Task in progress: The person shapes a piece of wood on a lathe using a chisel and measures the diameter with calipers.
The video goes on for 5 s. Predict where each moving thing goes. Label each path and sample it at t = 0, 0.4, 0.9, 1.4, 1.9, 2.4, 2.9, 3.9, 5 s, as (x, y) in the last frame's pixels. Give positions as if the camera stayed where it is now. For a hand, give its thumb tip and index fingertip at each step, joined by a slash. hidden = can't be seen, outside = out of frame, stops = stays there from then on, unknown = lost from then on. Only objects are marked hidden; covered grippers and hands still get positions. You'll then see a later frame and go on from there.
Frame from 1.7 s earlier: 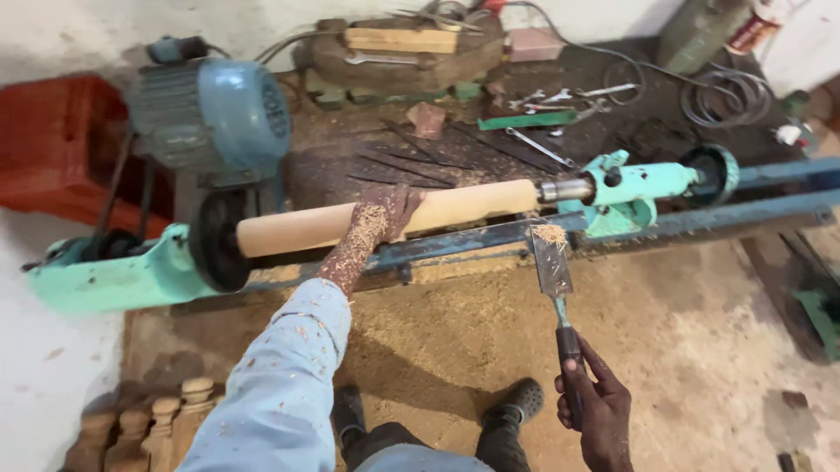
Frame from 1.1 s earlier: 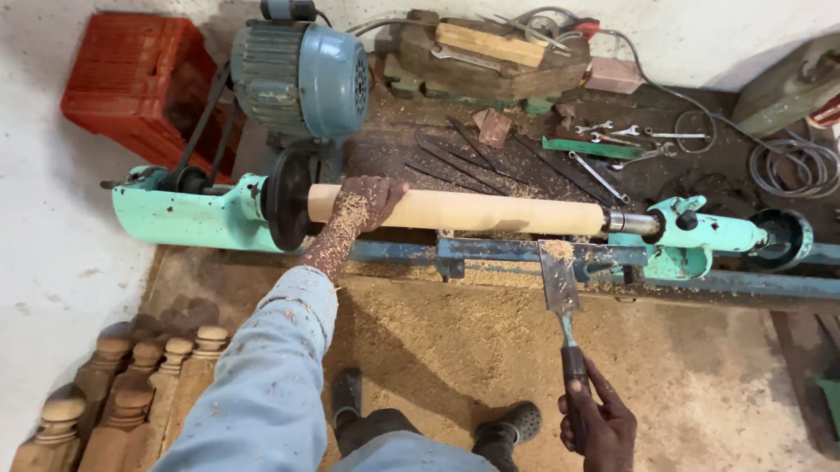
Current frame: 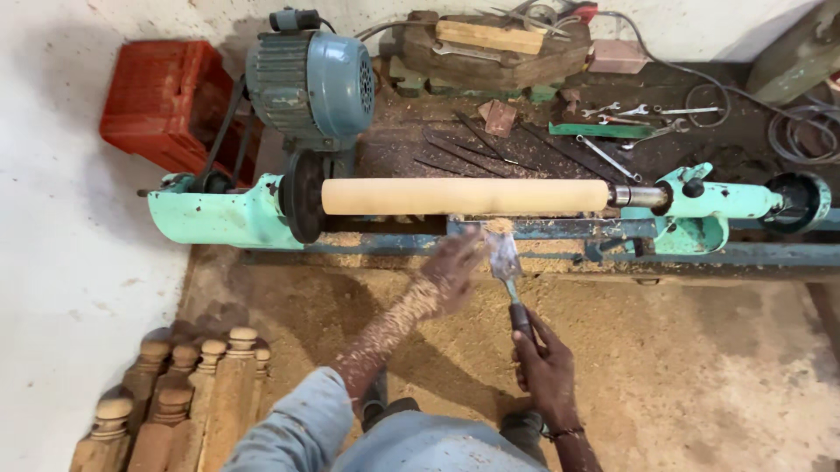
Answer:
wide flat chisel: (512, 288) (503, 286) (506, 286) (505, 286) (500, 288) (567, 293) (644, 335) (767, 171) (809, 105)
left hand: (467, 276)/(488, 241) (496, 282)/(523, 262) (492, 279)/(525, 267) (487, 278)/(522, 267) (487, 277)/(518, 267) (496, 219)/(490, 184) (586, 189)/(568, 175) (576, 194)/(561, 203) (628, 149)/(626, 138)
right hand: (518, 337)/(527, 311) (504, 326)/(514, 301) (505, 326)/(516, 303) (505, 327)/(517, 303) (498, 328)/(510, 304) (572, 342)/(557, 330) (651, 394)/(644, 368) (761, 199)/(726, 200) (820, 108)/(801, 131)

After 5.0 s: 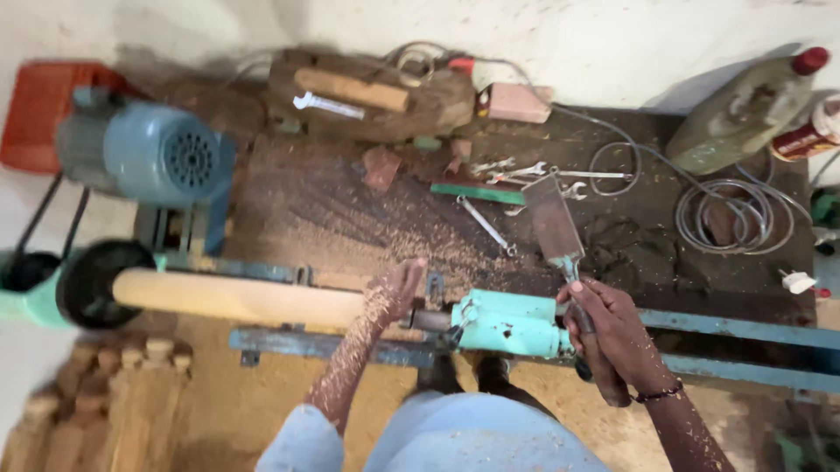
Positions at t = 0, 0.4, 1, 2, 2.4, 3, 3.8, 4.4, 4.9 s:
wide flat chisel: (572, 275) (629, 275) outside outside (737, 204) (568, 240) (494, 235) (468, 224) (468, 224)
wooden cylinder workpiece: (260, 300) (260, 300) (260, 300) (260, 300) (260, 300) (290, 286) (307, 286) (310, 280) (291, 269)
left hand: (416, 272)/(424, 253) (636, 236)/(645, 255) outside outside (636, 225)/(610, 220) (381, 271)/(370, 281) (345, 257)/(341, 258) (337, 251)/(328, 265) (299, 252)/(296, 253)
right hand: (577, 285)/(560, 305) (634, 293)/(606, 309) outside outside (731, 219)/(723, 204) (561, 251)/(562, 220) (486, 241)/(492, 237) (407, 255)/(408, 255) (382, 301)/(384, 265)

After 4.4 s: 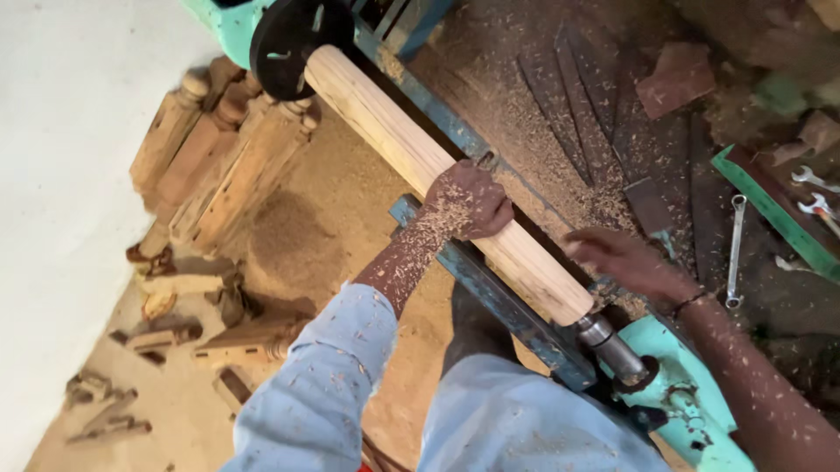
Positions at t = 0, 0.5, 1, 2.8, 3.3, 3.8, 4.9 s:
wooden cylinder workpiece: (449, 186) (408, 149) (385, 152) (443, 196) (436, 189) (435, 175) (462, 183)
lock lever with black knob: hidden hidden hidden (668, 394) (670, 396) (671, 397) (743, 399)
left hand: (506, 202)/(485, 207) (464, 170)/(459, 161) (420, 152)/(428, 142) (555, 336)/(572, 288) (565, 326)/(594, 311) (581, 338)/(591, 302) (589, 339)/(596, 296)
right hand: (574, 254)/(570, 242) (513, 293)/(543, 249) (501, 291)/(523, 255) (652, 370)/(674, 371) unknown

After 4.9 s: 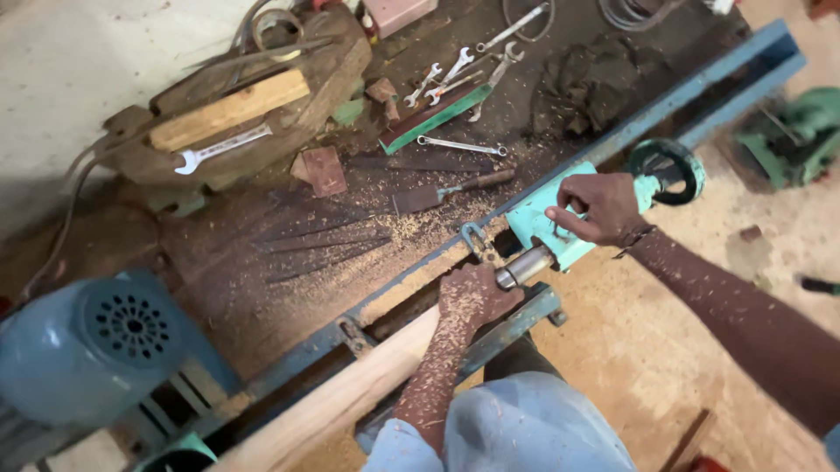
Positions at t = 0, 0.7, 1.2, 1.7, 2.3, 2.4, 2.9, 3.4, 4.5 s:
wooden cylinder workpiece: (357, 387) (400, 396) (399, 395) (392, 382) (399, 347) (396, 347) (385, 355) (389, 367) (367, 425)
tailstock handwheel: (665, 172) (665, 172) (677, 192) (670, 184) (661, 202) (673, 202) (661, 220) (657, 194) (646, 188)
left hand: (524, 296)/(490, 277) (537, 309)/(505, 294) (536, 307)/(505, 294) (529, 302)/(495, 287) (522, 313)/(488, 267) (513, 321)/(470, 276) (514, 326)/(467, 289) (520, 321)/(477, 289) (516, 333)/(474, 311)
right hand: (546, 214)/(568, 212) (697, 121)/(680, 124) (718, 163)/(687, 167) (779, 132)/(742, 145) (758, 160)/(744, 178) (761, 163)/(755, 182) (707, 129)/(678, 143) (686, 158)/(646, 162) (685, 182)/(661, 177)

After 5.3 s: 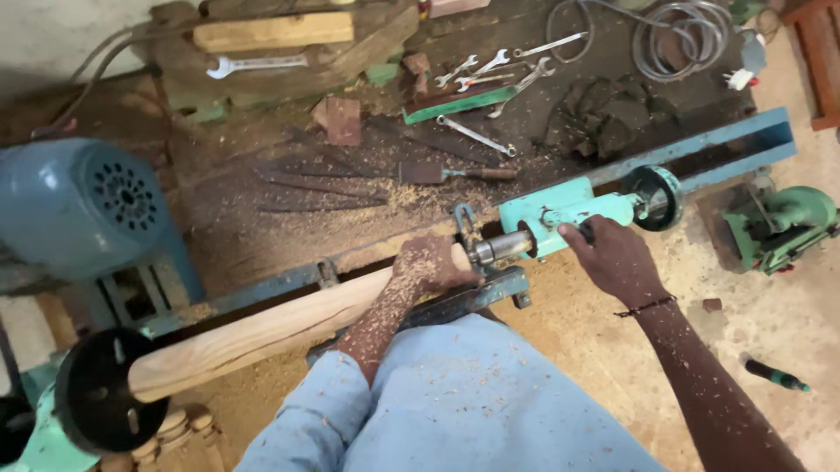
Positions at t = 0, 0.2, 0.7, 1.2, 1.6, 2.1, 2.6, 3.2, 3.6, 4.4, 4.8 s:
wooden cylinder workpiece: (302, 321) (306, 323) (306, 333) (317, 328) (312, 325) (310, 329) (321, 317) (313, 309) (305, 320) (309, 329) (309, 329)
metal calipers: hidden hidden hidden hidden hidden outside outside outside (392, 48) (464, 269) (483, 272)
lock lever with black knob: (583, 231) (574, 236) (582, 252) (557, 263) stops
left hand: (477, 287)/(446, 255) (479, 292)/(446, 256) (428, 309)/(394, 274) (421, 309)/(391, 276) (421, 308)/(387, 276) (422, 279)/(385, 288) (415, 260)/(389, 266) (401, 256)/(375, 252) (397, 265)/(375, 272) (461, 218)/(452, 215) (477, 246)/(476, 236)
right hand: (558, 227)/(587, 238) (545, 236)/(571, 222) (541, 244)/(537, 247) (550, 220)/(553, 215) (553, 219)/(552, 220) (533, 193)/(539, 183) (408, 38)/(402, 22) (380, 2)/outside (437, 59)/(440, 72) (492, 196)/(466, 194) (468, 196)/(449, 201)

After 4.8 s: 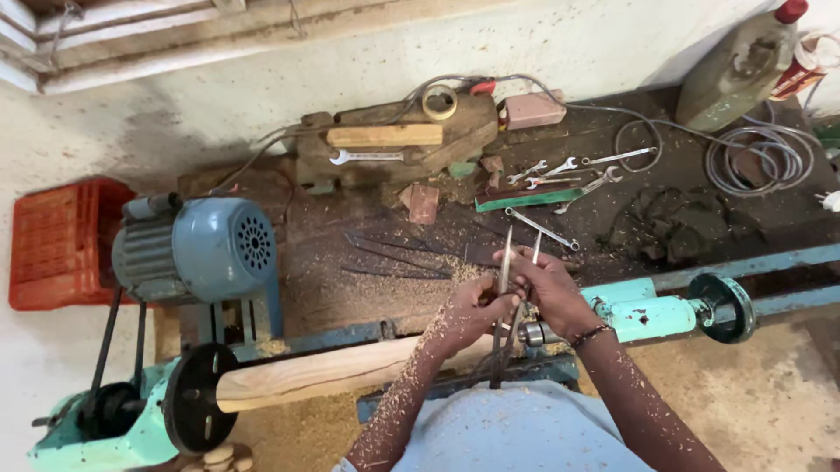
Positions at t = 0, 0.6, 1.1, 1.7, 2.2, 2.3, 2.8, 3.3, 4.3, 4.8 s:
metal calipers: (509, 309) (502, 311) (498, 306) (495, 306) (469, 305) (459, 303) (467, 346) (508, 450) outside outside
left hand: (516, 300)/(517, 293) (512, 314)/(512, 301) (509, 317)/(509, 296) (510, 317)/(504, 300) (478, 298)/(476, 297) (470, 295)/(467, 291) (475, 325)/(489, 323) (483, 384)/(492, 386) (466, 366)/(469, 381) (467, 364)/(469, 381)
right hand: (510, 257)/(495, 260) (502, 264)/(484, 265) (490, 264)/(477, 271) (483, 264)/(496, 282) (491, 277)/(483, 272) (488, 305)/(485, 278) (487, 388)/(507, 338) outside/(540, 429) outside/(531, 438) outside/(530, 437)

